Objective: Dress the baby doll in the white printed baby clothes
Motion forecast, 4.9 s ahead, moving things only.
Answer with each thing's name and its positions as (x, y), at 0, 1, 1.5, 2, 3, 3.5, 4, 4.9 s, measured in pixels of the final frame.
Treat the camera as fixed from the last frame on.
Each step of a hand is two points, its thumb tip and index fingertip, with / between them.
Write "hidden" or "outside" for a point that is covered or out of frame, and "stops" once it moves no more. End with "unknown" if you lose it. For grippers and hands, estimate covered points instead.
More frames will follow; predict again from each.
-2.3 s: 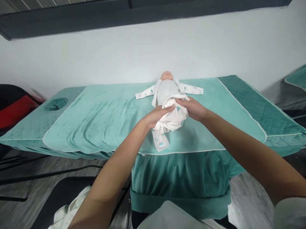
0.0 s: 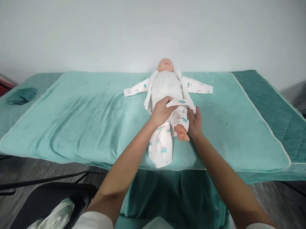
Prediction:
white printed baby pants: (170, 127) (165, 120) (162, 121) (166, 121) (162, 118) (170, 115) (171, 127) (169, 139)
left hand: (177, 105)/(176, 104) (169, 106)/(167, 104) (164, 104)/(164, 104) (169, 113)/(171, 111) (161, 102)/(165, 106) (172, 114)/(173, 106) (170, 123)/(170, 127) (161, 150)/(159, 149)

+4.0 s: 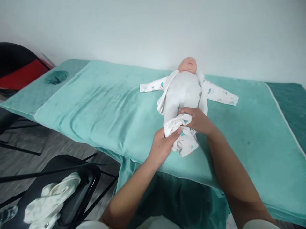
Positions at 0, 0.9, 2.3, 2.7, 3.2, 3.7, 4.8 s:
white printed baby pants: (182, 134) (177, 142) (177, 142) (173, 136) (176, 126) (179, 125) (177, 129)
left hand: (182, 129)/(181, 133) (167, 155)/(165, 153) (161, 144)/(160, 140) (157, 126)/(159, 122) (162, 110)/(165, 108) (161, 112)/(167, 108) (164, 107)/(161, 115)
right hand: (177, 123)/(179, 120) (178, 129)/(177, 128) (179, 135)/(176, 132) (177, 131)/(179, 130) (178, 118)/(183, 119) (183, 112)/(185, 111) (192, 122)/(200, 129)

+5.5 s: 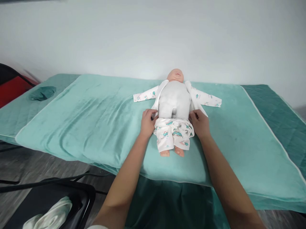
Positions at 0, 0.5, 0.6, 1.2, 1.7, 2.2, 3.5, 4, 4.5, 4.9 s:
white printed baby pants: (174, 133) (174, 133) (174, 133) (173, 134) (174, 134) (173, 128) (172, 125) (172, 124) (173, 122) (175, 123)
left hand: (157, 116)/(158, 113) (150, 119)/(154, 112) (150, 119)/(153, 112) (160, 119)/(160, 119) (164, 127)/(165, 124) (162, 109)/(162, 111) (161, 104)/(161, 106) (162, 102)/(165, 105) (159, 102)/(164, 103) (162, 114)/(165, 103)
right hand: (190, 113)/(189, 117) (190, 116)/(189, 117) (190, 116)/(189, 117) (183, 128)/(185, 126) (185, 119)/(189, 121) (188, 114)/(191, 116) (182, 118)/(185, 115) (183, 113)/(186, 111) (185, 111)/(190, 105) (186, 110)/(190, 108)

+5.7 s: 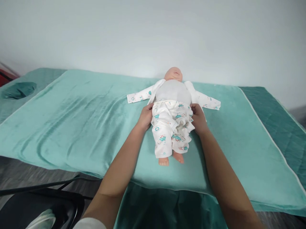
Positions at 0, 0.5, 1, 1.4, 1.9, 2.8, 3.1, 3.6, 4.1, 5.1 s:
white printed baby pants: (172, 127) (172, 128) (171, 128) (172, 123) (172, 121) (172, 119) stops
left hand: (161, 108)/(162, 104) (157, 107)/(156, 102) (160, 105)/(160, 105) (159, 94)/(158, 95) (163, 89)/(161, 91) (157, 98)/(157, 100) (158, 100)/(157, 100) (158, 109)/(157, 102) (163, 108)/(164, 102) (162, 105)/(160, 102)
right hand: (184, 113)/(189, 108) (187, 112)/(190, 107) (184, 112)/(188, 112) (183, 97)/(188, 99) (182, 93)/(185, 96) (188, 104)/(188, 106) (184, 109)/(184, 107) (185, 107)/(185, 105) (181, 107)/(180, 104) (178, 104)/(177, 99)

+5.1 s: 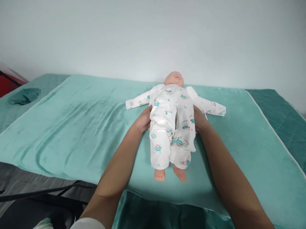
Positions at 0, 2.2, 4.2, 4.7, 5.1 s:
left hand: (162, 112)/(161, 108) (160, 104)/(161, 106) (161, 102)/(163, 101) (163, 104)/(162, 101) (161, 106)/(161, 101)
right hand: (180, 111)/(179, 105) (184, 105)/(182, 106) (180, 107)/(180, 104) (182, 104)/(184, 108) (183, 106)/(183, 108)

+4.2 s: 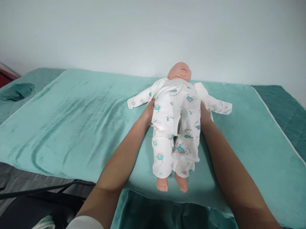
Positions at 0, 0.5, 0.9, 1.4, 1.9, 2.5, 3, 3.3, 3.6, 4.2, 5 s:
left hand: (163, 98)/(165, 98) (165, 100)/(164, 97) (163, 103)/(164, 97) (162, 99)/(162, 98) (157, 89)/(157, 87) (165, 92)/(161, 94) (163, 86)/(159, 88) (163, 86)/(159, 88) (162, 86)/(159, 88) (161, 89)/(167, 87) (157, 101)/(161, 93)
right hand: (184, 104)/(184, 101) (187, 101)/(187, 104) (187, 102)/(186, 105) (194, 101)/(192, 101) (188, 97)/(187, 94) (183, 98)/(185, 97) (183, 91)/(186, 90) (180, 88)/(184, 92) (182, 86)/(186, 89) (185, 88)/(180, 88) (189, 108)/(188, 96)

